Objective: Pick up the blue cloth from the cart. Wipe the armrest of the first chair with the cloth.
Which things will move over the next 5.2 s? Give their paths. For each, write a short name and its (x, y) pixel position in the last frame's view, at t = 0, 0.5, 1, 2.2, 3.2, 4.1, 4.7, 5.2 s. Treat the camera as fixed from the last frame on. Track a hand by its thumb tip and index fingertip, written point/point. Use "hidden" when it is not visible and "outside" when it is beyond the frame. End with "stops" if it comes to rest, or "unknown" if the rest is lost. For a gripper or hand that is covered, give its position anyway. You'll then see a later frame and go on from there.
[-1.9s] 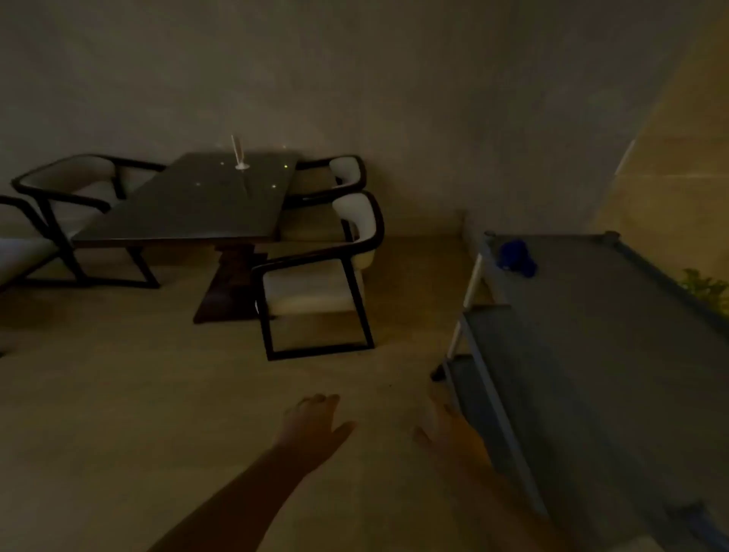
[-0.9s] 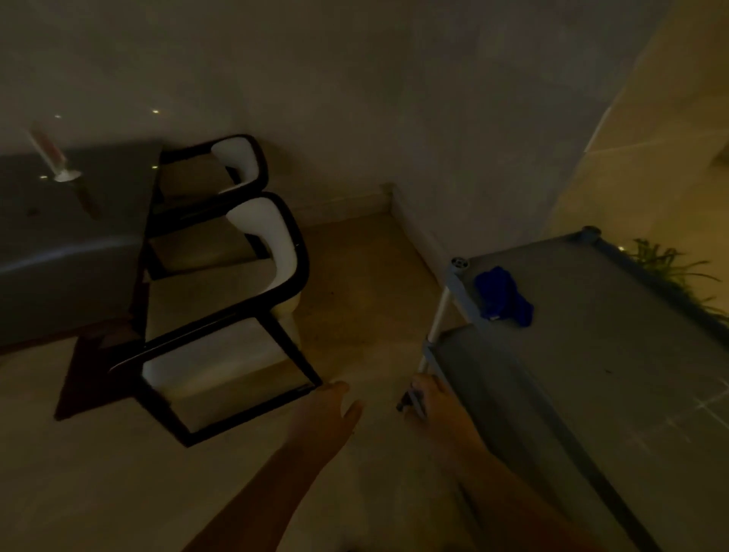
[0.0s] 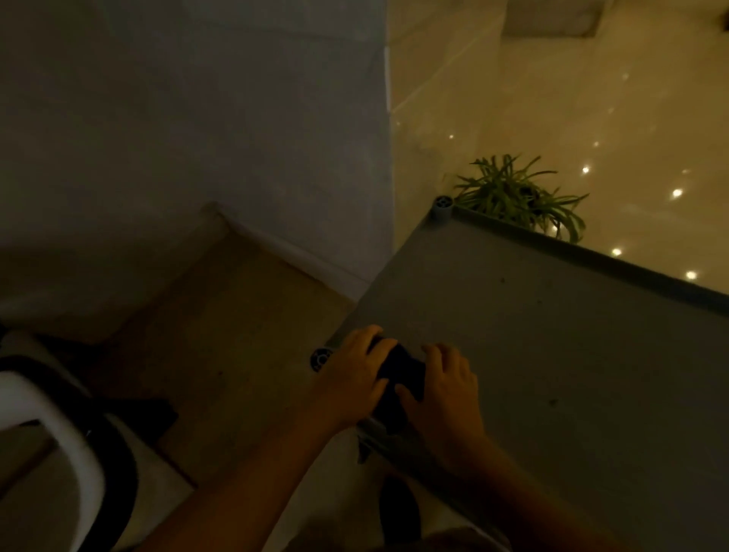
blue cloth: (398, 376) (396, 386) (301, 355) (125, 459) (21, 363) (33, 370) (91, 427) (86, 432)
left hand: (387, 372)/(391, 335) (379, 375)/(396, 351) (271, 365)/(266, 332) (94, 453)/(80, 452) outside (7, 375)/outside (63, 433)/(54, 439) (57, 444)/(49, 449)
right hand: (397, 383)/(423, 345) (382, 395)/(404, 360) (297, 365)/(293, 349) (101, 454)/(110, 433) (2, 349)/(10, 352) (18, 363)/(11, 360) (71, 422)/(69, 419) (67, 423)/(61, 422)

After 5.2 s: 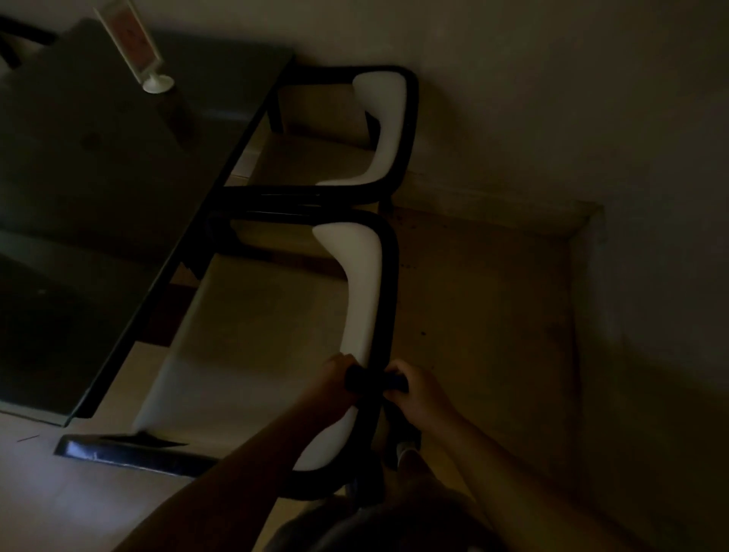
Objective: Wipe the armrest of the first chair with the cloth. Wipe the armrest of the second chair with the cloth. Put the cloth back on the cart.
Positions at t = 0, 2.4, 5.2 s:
blue cloth: (375, 381) (408, 131) (668, 250)
left hand: (362, 385)/(354, 377) (400, 129)/(397, 128) (659, 232)/(679, 224)
right hand: (384, 385)/(382, 377) (412, 128)/(416, 127) (684, 264)/(699, 257)

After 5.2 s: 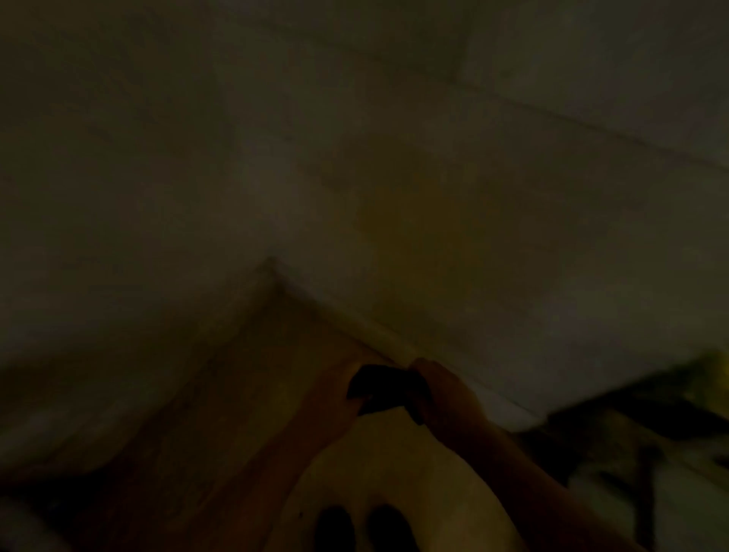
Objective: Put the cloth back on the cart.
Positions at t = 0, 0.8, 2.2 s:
blue cloth: (386, 389) outside outside
left hand: (365, 385)/(364, 357) outside outside
right hand: (405, 388)/(403, 368) outside outside

